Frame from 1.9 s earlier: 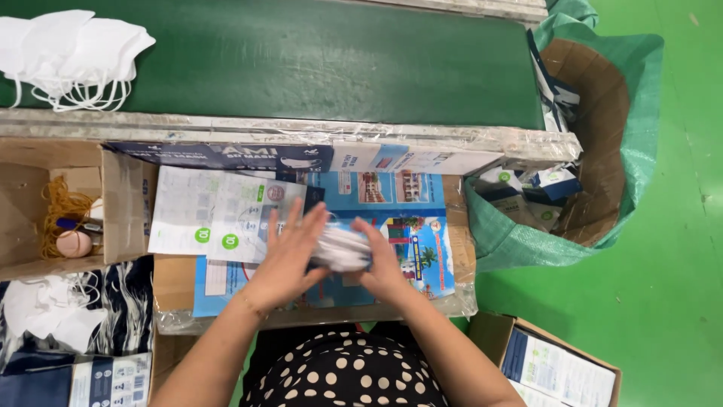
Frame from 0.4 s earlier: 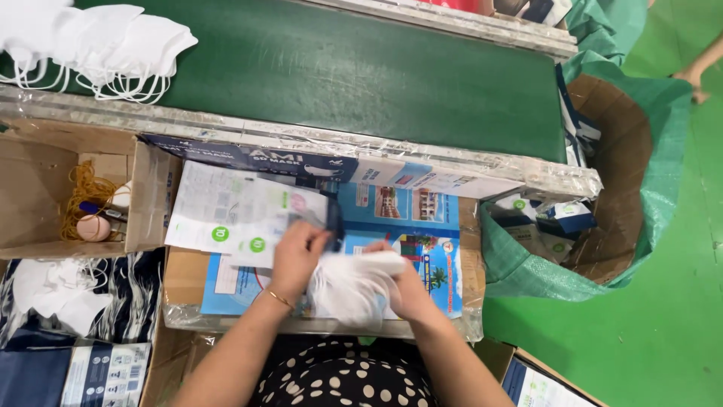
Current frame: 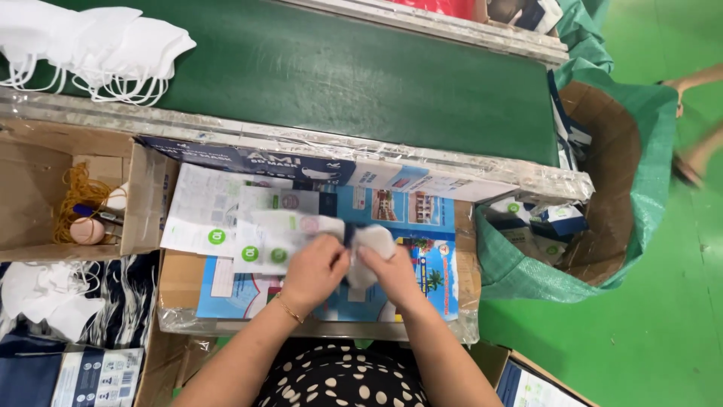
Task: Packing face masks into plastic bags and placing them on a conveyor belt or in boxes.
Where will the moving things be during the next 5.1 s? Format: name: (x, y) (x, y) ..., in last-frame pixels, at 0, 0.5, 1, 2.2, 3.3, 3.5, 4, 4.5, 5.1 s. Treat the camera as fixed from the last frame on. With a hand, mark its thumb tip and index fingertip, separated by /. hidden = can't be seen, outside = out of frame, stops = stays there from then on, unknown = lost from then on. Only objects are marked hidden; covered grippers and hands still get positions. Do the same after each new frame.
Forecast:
stack of white face masks: (127, 51) (127, 51) (127, 51) (173, 25) (347, 243) (351, 265) (363, 262) (366, 260) (381, 255)
white and navy mask bag: (288, 242) (329, 282) (331, 290) (561, 127) stops
left hand: (346, 251)/(337, 253) (343, 251)/(340, 250) (336, 260)/(337, 254) (182, 65)/(183, 55) (327, 262)/(320, 220) (339, 293)/(340, 224) (338, 273)/(357, 232) (344, 272)/(359, 224) (331, 247)/(341, 218)
right hand: (365, 250)/(366, 245) (361, 294)/(361, 289) (357, 278)/(358, 248) (383, 254)/(384, 247) (362, 265)/(362, 245) (355, 289)/(357, 253) (365, 280)/(373, 250) (356, 287)/(375, 245) (393, 275)/(384, 254)

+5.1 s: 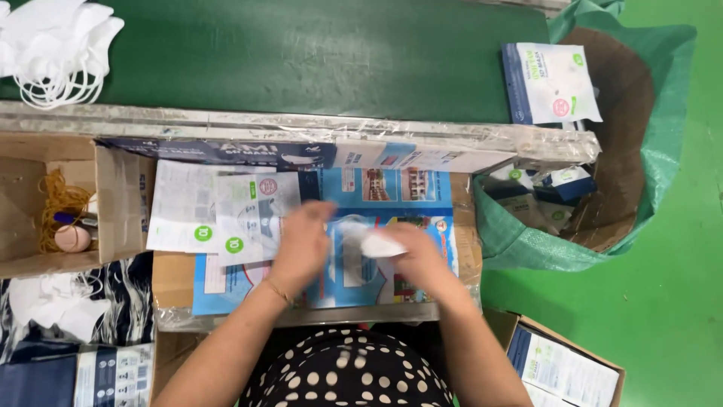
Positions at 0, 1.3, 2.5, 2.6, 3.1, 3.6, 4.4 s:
stack of white face masks: (62, 43) (62, 43) (62, 43) (62, 43) (62, 43) (91, 43) (360, 232)
white and navy mask bag: (262, 217) (302, 235) (327, 266) (328, 285) (317, 288) (520, 74) (520, 74)
left hand: (323, 236)/(330, 206) (345, 243)/(338, 244) (324, 222)/(321, 216) (334, 242)/(334, 234) (335, 246)/(336, 240) (156, 79)/(109, 26) (330, 213)/(336, 201)
right hand: (390, 258)/(379, 238) (360, 240)/(359, 229) (355, 265)/(356, 249) (358, 259)/(359, 240) (371, 251)/(371, 247) (399, 236)/(399, 229) (395, 217)/(387, 193)

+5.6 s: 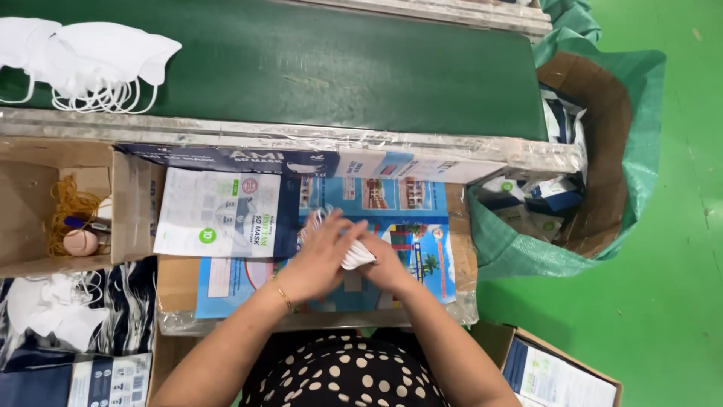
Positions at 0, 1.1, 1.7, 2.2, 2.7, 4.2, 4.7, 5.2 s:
stack of white face masks: (113, 60) (113, 60) (113, 60) (113, 60) (113, 60) (357, 242) (383, 258) (370, 235)
white and navy mask bag: (229, 215) (285, 225) (315, 283) (321, 283) (392, 178) (543, 77) stops
left hand: (343, 272)/(364, 229) (330, 249)/(324, 237) (338, 248)/(337, 243) (338, 253)/(338, 246) (277, 171)/(269, 144) (342, 269)/(350, 210) (311, 231)/(311, 208) (300, 225)/(295, 211)
right hand: (351, 264)/(349, 243) (349, 252)/(347, 235) (356, 284)/(353, 278) (350, 273)/(352, 244) (409, 215)/(398, 218) (349, 263)/(363, 217) (392, 260)/(383, 247) (384, 244)/(378, 224)

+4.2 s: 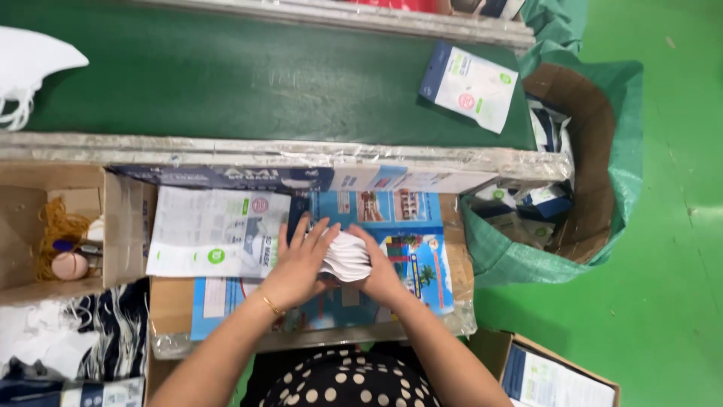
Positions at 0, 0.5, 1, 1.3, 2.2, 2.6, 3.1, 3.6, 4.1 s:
stack of white face masks: (346, 257) (372, 271) (358, 249) (333, 284) hidden hidden hidden hidden hidden
stack of white face masks: (32, 64) (32, 64) (32, 64) (32, 64) (32, 64) (32, 64) (32, 64) (105, 71) (321, 167)
white and navy mask bag: (226, 233) (226, 233) (226, 233) (266, 231) (320, 291) (320, 306) (360, 203) (453, 77) (453, 77)
left hand: (333, 283)/(338, 223) (300, 247)/(299, 223) (289, 240)/(284, 226) (302, 246)/(296, 241) (327, 252)/(326, 249) (325, 268)/(324, 262) (262, 187)/(253, 163) (125, 103)/(113, 72) (272, 210)/(283, 194)
right hand: (340, 276)/(351, 229) (382, 270)/(372, 257) (374, 255)/(367, 236) (335, 289)/(332, 274) (342, 291)/(339, 284) (340, 286)/(336, 254) (394, 229)/(390, 224) (379, 256)/(377, 250) (380, 237)/(366, 207)

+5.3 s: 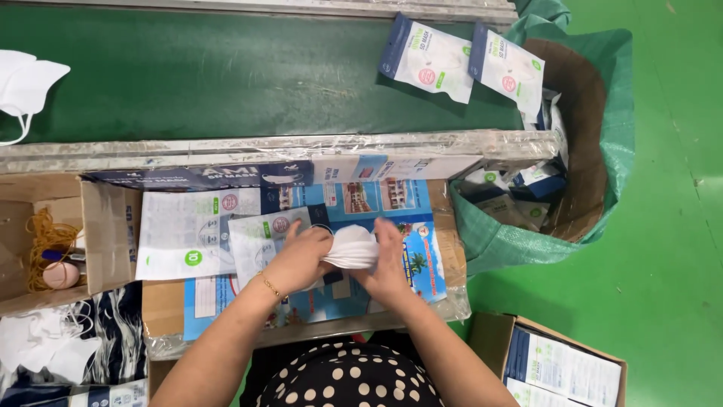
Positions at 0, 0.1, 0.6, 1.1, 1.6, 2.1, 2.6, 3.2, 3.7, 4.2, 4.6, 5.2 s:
stack of white face masks: (351, 248) (353, 247) (402, 266) (369, 237) (346, 259) (351, 259) hidden hidden hidden hidden hidden hidden
stack of white face masks: (28, 85) (28, 85) (28, 85) (28, 85) (28, 85) (28, 85) (28, 85) (28, 85) (79, 77) (295, 205) (324, 231) (326, 246)
white and navy mask bag: (271, 241) (271, 241) (279, 252) (275, 234) (284, 233) (300, 279) (294, 289) (373, 150) (435, 78) stops
left hand: (330, 267)/(334, 244) (333, 268)/(339, 243) (321, 252)/(314, 224) (323, 246)/(321, 231) (339, 262)/(327, 251) (328, 241)/(325, 236) (327, 254)/(328, 250) (229, 156)/(209, 130) (97, 101)/(83, 92) (294, 232)/(304, 212) (325, 277)/(320, 205) (323, 255)/(333, 229)
right hand: (350, 265)/(379, 219) (352, 263)/(366, 226) (404, 241)/(398, 235) (389, 253)/(379, 231) (355, 254)/(357, 242) (350, 286)/(343, 278) (341, 274)/(340, 249) (403, 205)/(395, 197) (363, 242)/(363, 233) (339, 232)/(338, 197) (336, 259)/(349, 216) (347, 258)/(347, 232)

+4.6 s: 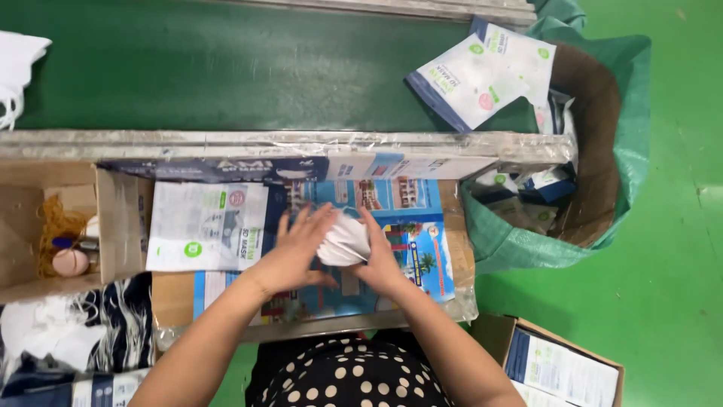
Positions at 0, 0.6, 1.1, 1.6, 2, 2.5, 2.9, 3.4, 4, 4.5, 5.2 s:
stack of white face masks: (343, 239) (343, 253) (362, 252) (363, 235) (457, 261) (340, 276) (348, 250) (343, 278) hidden hidden hidden
stack of white face masks: (19, 68) (19, 68) (19, 68) (19, 68) (19, 68) (19, 68) (19, 68) (19, 68) (19, 68) (19, 68) (141, 89)
white and navy mask bag: (217, 227) (217, 227) (217, 227) (217, 227) (217, 227) (215, 236) (289, 227) (310, 286) (312, 295) (379, 183) (438, 109)
left hand: (335, 281)/(332, 209) (333, 259)/(344, 233) (303, 247)/(309, 223) (283, 239)/(271, 229) (276, 224)/(263, 218) (280, 226)/(269, 231) (326, 258)/(317, 256) (329, 255)/(325, 246) (321, 268)/(319, 260) (248, 185)/(240, 168) (145, 111)/(138, 90)
right hand: (346, 263)/(360, 220) (357, 263)/(357, 237) (377, 266)/(375, 249) (388, 248)/(380, 225) (398, 248)/(398, 239) (360, 288)/(357, 275) (350, 250)/(353, 241) (351, 289)/(349, 279) (339, 277)/(336, 262) (396, 220)/(384, 215) (366, 243)/(366, 235)

